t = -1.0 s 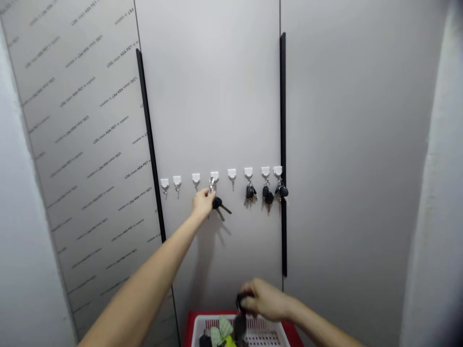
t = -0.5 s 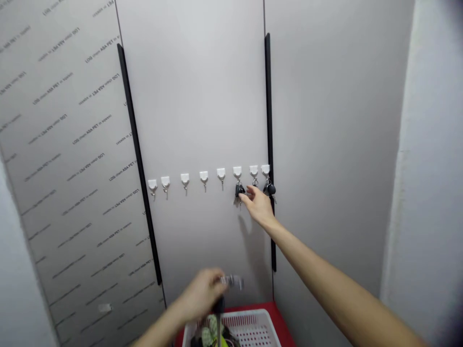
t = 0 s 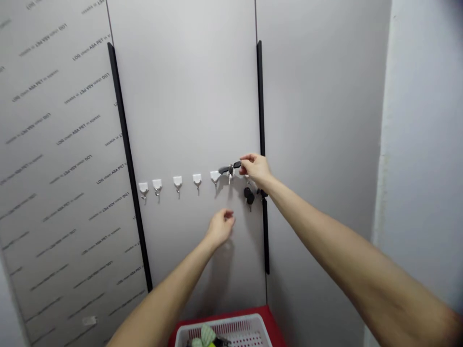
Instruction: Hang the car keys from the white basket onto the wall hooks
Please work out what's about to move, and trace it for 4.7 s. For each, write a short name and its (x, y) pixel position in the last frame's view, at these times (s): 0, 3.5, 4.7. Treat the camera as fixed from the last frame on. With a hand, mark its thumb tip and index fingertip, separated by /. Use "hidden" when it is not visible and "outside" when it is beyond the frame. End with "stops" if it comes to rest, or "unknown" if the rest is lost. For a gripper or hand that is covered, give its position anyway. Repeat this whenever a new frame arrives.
bunch of black and silver keys: (262, 192) (256, 174) hidden
left hand: (232, 220)/(234, 215) outside (193, 231)/(201, 259)
right hand: (243, 165)/(240, 163) (263, 173)/(262, 181) (223, 226)/(219, 255)

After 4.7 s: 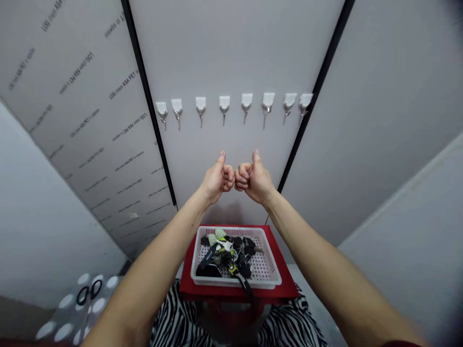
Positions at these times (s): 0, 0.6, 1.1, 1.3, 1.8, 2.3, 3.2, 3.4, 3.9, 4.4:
keychain with green bow, yellow tag and black strap: (218, 238) (219, 238) (224, 225) (228, 218) (236, 204) (238, 206) (223, 220) (210, 213) (164, 174) (162, 171)
left hand: (222, 154)/(229, 180) (213, 238)/(215, 232) (216, 221)/(216, 215) (226, 229)/(228, 224) (243, 238)/(240, 227) (245, 241)/(243, 229) (217, 216)/(215, 212) (212, 200)/(212, 196) (166, 153)/(170, 153) (168, 154)/(170, 156)
right hand: (256, 152)/(248, 179) (221, 236)/(221, 235) (226, 217)/(228, 216) (233, 209)/(236, 209) (250, 194)/(254, 195) (248, 204)/(253, 205) (220, 196)/(219, 200) (203, 182)/(205, 186) (150, 131)/(158, 136) (156, 132)/(164, 138)

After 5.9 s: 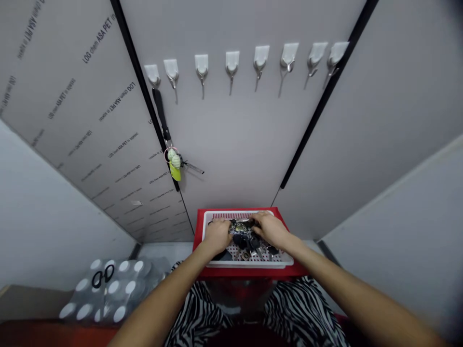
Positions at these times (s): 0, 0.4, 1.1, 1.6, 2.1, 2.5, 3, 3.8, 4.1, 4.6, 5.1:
brass key bunch on large ring: (241, 229) (240, 228) (230, 220) (227, 189) (193, 127) (179, 118) stops
black keys on metal clip: hidden hidden hidden hidden hidden hidden hidden (228, 221) (230, 217) (224, 181) (205, 113)
left hand: (232, 235)/(235, 228) (226, 231)/(231, 231) (231, 208)/(233, 209) (220, 179)/(221, 181) (180, 91)/(180, 92) (161, 88)/(164, 85) (203, 168)/(206, 162) (230, 227)/(230, 218) (228, 227)/(234, 217) (220, 194)/(225, 184) (200, 119)/(201, 105)
right hand: (254, 227)/(249, 222) (255, 228)/(251, 227) (237, 217)/(232, 215) (230, 173)/(230, 177) (186, 88)/(186, 86) (172, 85)/(168, 80) (218, 163)/(212, 159) (245, 224)/(245, 231) (237, 208)/(232, 218) (224, 168)/(223, 169) (203, 83)/(201, 89)

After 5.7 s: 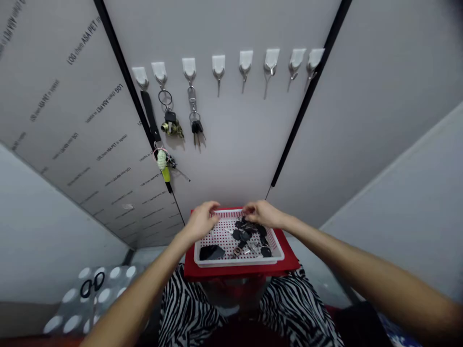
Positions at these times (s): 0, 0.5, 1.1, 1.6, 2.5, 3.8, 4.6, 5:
black car fob with braided strap: (212, 253) (217, 247) (223, 240) (220, 219) (230, 133) (222, 137) stops
small bunch of black-headed keys: hidden hidden hidden hidden hidden (230, 226) (227, 220) (228, 208)
left hand: (218, 217)/(220, 207) (237, 237)/(236, 233) (217, 247)/(219, 244) (231, 220)/(235, 213) (229, 121)/(233, 123) (226, 207)/(228, 199) (221, 227)/(227, 213) (225, 213)/(225, 201)
right hand: (247, 218)/(242, 215) (255, 234)/(248, 222) (242, 240)/(235, 235) (234, 206)/(224, 211) (228, 94)/(225, 102) (237, 189)/(241, 194) (237, 225)/(227, 214) (239, 207)/(232, 206)

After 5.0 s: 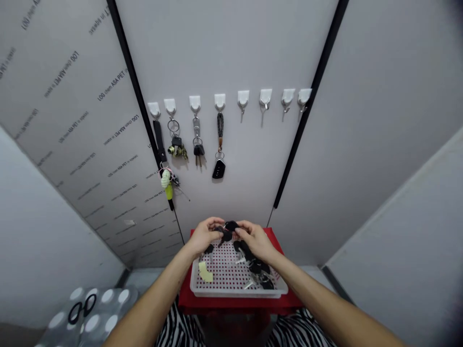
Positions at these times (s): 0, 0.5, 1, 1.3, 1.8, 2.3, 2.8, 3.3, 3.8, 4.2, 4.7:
small bunch of black-headed keys: (227, 230) (224, 227) (224, 209) (235, 183) (241, 123) (242, 130) stops
bunch of round black-headed keys: hidden hidden hidden hidden (244, 248) (244, 248) (237, 248) (237, 230) (260, 138) (265, 115) (265, 130)
left hand: (224, 236)/(224, 223) (227, 217)/(227, 205) (229, 197)/(226, 188) (224, 176)/(224, 169) (236, 133)/(240, 118) (230, 224)/(233, 213) (233, 250)/(236, 243) (235, 222)/(238, 222) (257, 136)/(263, 128) (264, 121)/(271, 111) (254, 225)/(258, 215)
right hand: (238, 231)/(231, 229) (231, 226)/(228, 222) (232, 210)/(230, 211) (244, 173)/(241, 176) (248, 109)/(248, 110) (250, 194)/(244, 193) (241, 248)/(238, 247) (243, 224)/(242, 229) (266, 125)/(267, 127) (271, 109)/(274, 108) (264, 214)/(257, 211)

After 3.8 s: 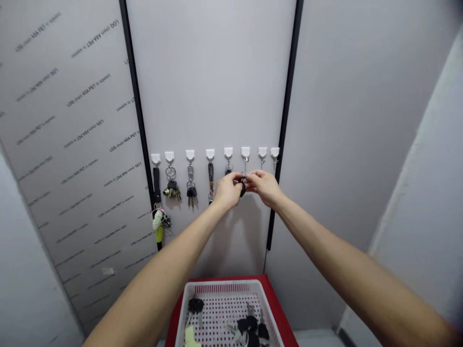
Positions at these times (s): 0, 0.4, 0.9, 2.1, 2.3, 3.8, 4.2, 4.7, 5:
bunch of round black-headed keys: (242, 187) (246, 168) (247, 178) stops
large bunch of black-headed keys: (247, 326) (247, 326) (247, 326) (242, 254) (247, 241) (262, 174) stops
bunch of black and silver keys: (261, 334) (261, 334) (261, 334) (261, 334) (261, 334) (263, 339) (264, 346) (265, 277) (276, 239)
left hand: (240, 185)/(244, 178) (245, 173)/(250, 166) (244, 273)/(248, 261) (241, 256)/(242, 260) (240, 237)/(240, 234) outside/(266, 343) (242, 324)/(249, 329) (251, 260)/(251, 259) (265, 222)/(265, 221)
right hand: (246, 177)/(247, 178) (249, 164)/(251, 164) (253, 259)/(246, 256) (249, 257)/(248, 260) (255, 237)/(254, 242) outside/(261, 331) (262, 336)/(260, 339) (262, 267)/(256, 267) (271, 225)/(269, 228)

